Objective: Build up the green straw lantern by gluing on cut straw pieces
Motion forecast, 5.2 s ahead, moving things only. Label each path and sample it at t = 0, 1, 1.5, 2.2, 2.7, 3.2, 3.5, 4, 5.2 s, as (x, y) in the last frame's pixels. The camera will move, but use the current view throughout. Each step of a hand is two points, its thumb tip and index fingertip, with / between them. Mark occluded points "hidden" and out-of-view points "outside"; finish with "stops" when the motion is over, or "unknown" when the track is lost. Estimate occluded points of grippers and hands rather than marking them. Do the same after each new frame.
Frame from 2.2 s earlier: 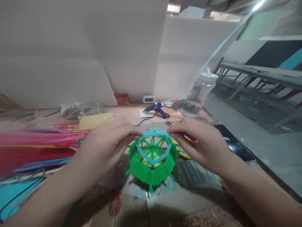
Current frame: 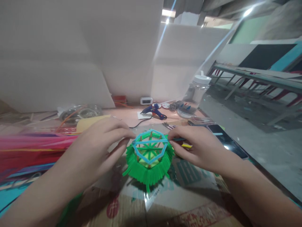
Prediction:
green straw lantern: (150, 158) (150, 158) (140, 140) (132, 127) (135, 130) stops
long light blue straw: (156, 141) (209, 152) (210, 139) (193, 140) (166, 157) (185, 139) (180, 142) (155, 103) (162, 116)
red and yellow handled scissors: (182, 144) (182, 144) (182, 144) (182, 144) (182, 144) (178, 143) (177, 142) (174, 141) (186, 139)
left hand: (128, 140)/(136, 140) (111, 135)/(116, 126) unknown
right hand: (172, 142)/(170, 142) (212, 130)/(213, 129) (214, 120)/(219, 120) (201, 123)/(200, 122) (174, 140)/(170, 143) (166, 146)/(164, 150) (168, 156)/(163, 155) (176, 143)/(169, 134) (179, 136)/(180, 127)

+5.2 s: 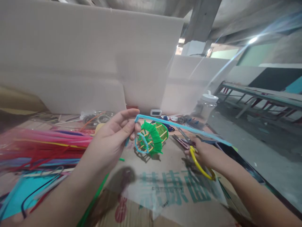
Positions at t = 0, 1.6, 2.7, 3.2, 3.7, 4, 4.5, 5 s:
green straw lantern: (151, 139) (148, 142) (148, 133) stops
long light blue straw: (177, 126) (188, 144) (217, 127) (205, 98) (176, 144) (186, 148) (185, 149) (190, 150)
red and yellow handled scissors: (194, 151) (187, 155) (189, 152) (200, 165) (185, 178) (190, 178) (191, 176) (192, 174)
left hand: (141, 122)/(137, 114) (150, 132)/(148, 122) (150, 129)/(143, 130) (140, 119)/(134, 122) (164, 145)/(155, 144) (167, 149)/(152, 150) (162, 152)/(151, 150) (165, 147)/(161, 143)
right hand: (186, 149)/(188, 141) (160, 144)/(156, 144) (187, 152)/(185, 146) (189, 167)/(185, 150) (181, 196)/(167, 163) (192, 199)/(168, 168) unknown

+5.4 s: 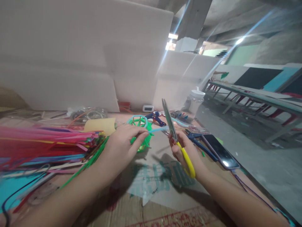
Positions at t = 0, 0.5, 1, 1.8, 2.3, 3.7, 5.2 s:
green straw lantern: (140, 132) (140, 132) (140, 132) (140, 132) (137, 133) (149, 154) (149, 154)
long light blue straw: (168, 133) (159, 127) stops
short light blue straw piece: (158, 130) (127, 110) (138, 129) (144, 143) (155, 123) (149, 135) (148, 137)
red and yellow handled scissors: (177, 141) (172, 143) (174, 155) stops
left hand: (147, 133)/(148, 136) (116, 116)/(116, 119) (129, 125)/(127, 130) (136, 146)/(136, 150) (129, 142)/(129, 124) (137, 137)/(136, 141) (135, 138)/(135, 140)
right hand: (166, 146)/(168, 139) (172, 144)/(172, 139) (168, 134)/(165, 129) (156, 144)/(148, 143) (155, 130)/(156, 133) (163, 137)/(160, 136) (153, 139)/(152, 138)

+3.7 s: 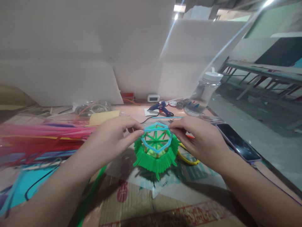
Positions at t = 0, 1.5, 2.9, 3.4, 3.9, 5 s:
left hand: (142, 131)/(142, 135) (140, 133)/(141, 134) (137, 137)/(137, 140) (137, 135)/(138, 136) unknown
right hand: (172, 130)/(168, 129) (161, 133)/(159, 132) (176, 130)/(173, 133) (173, 131)/(170, 132) (167, 133)/(161, 135) (166, 133)/(160, 134)

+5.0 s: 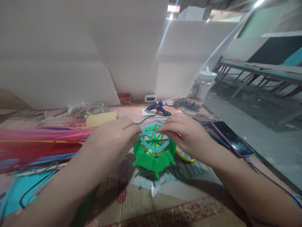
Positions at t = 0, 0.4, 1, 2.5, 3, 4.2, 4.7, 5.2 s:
short light blue straw piece: (151, 132) (154, 132) (155, 132) (150, 124) (127, 101) (134, 117) (138, 121) (139, 122)
dark blue hot glue gun: (157, 108) (157, 108) (157, 108) (157, 108) (157, 108) (173, 119) (170, 121) (171, 121)
left hand: (137, 134)/(138, 136) (137, 135)/(136, 137) (138, 136)/(138, 137) (142, 130)/(145, 125) (118, 109)/(120, 108) (137, 121)/(136, 127) (141, 124)/(138, 129) (142, 125)/(138, 130)
right hand: (163, 132)/(157, 133) (170, 128)/(164, 128) (172, 134)/(169, 135) (152, 125)/(153, 126) (167, 113)/(168, 109) (171, 130)/(176, 128) (168, 132)/(167, 128) (166, 133)/(164, 126)

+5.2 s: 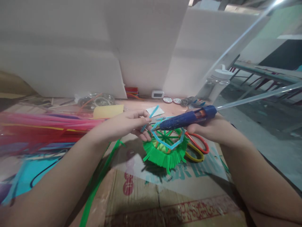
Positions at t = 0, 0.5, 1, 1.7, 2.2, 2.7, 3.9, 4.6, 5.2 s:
short light blue straw piece: (151, 117) (152, 116) (151, 116) (147, 114) (144, 115) stops
dark blue hot glue gun: (189, 118) (188, 117) (188, 117) (211, 106) (211, 111) hidden (206, 113) (207, 113) (205, 114)
left hand: (154, 120)/(149, 125) (155, 121)/(150, 125) (154, 121)/(150, 126) (151, 119)/(147, 123) (150, 118)/(143, 124) stops
right hand: (181, 130)/(176, 123) (180, 129)/(177, 123) (179, 129)/(178, 125) (202, 114)/(204, 125) (205, 120)/(208, 120) unknown

